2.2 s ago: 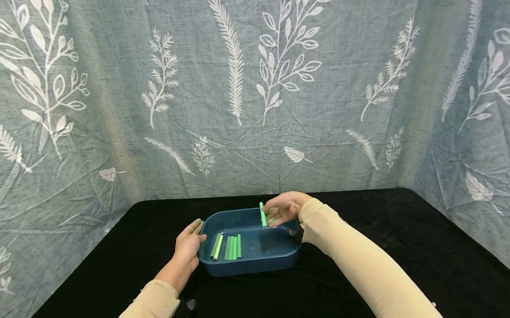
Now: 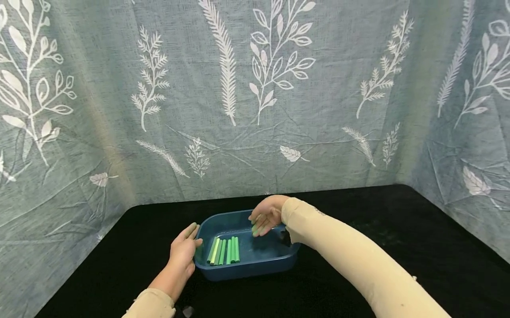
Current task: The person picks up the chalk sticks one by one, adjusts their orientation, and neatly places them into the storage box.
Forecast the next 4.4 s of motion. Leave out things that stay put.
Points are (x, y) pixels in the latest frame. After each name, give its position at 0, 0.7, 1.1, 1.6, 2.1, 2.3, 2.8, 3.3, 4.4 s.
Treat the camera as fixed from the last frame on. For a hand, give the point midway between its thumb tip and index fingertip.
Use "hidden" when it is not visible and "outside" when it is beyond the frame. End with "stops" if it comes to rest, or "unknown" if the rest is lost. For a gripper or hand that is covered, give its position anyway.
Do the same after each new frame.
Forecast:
teal green chalk stick: (349, 234) (349, 234) (349, 234) (349, 234) (349, 234) (349, 234) (349, 234) (350, 234) (352, 219)
right hand: (241, 220) (279, 211) (300, 208) (327, 212) (337, 221) (338, 223) (336, 226) (335, 227) (337, 215)

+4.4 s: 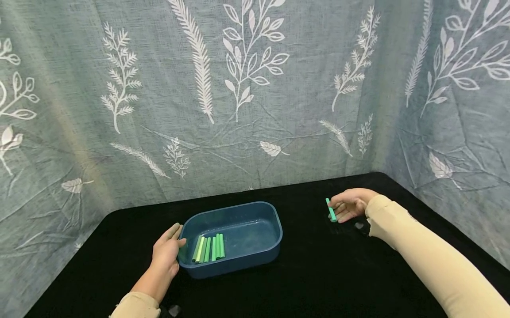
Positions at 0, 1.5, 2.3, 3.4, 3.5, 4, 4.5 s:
teal green chalk stick: (331, 209) (287, 197) (252, 206) (228, 233) (227, 235) (234, 238) (234, 238)
right hand: (317, 206) (274, 195) (242, 206) (220, 229) (219, 231) (219, 227) unknown

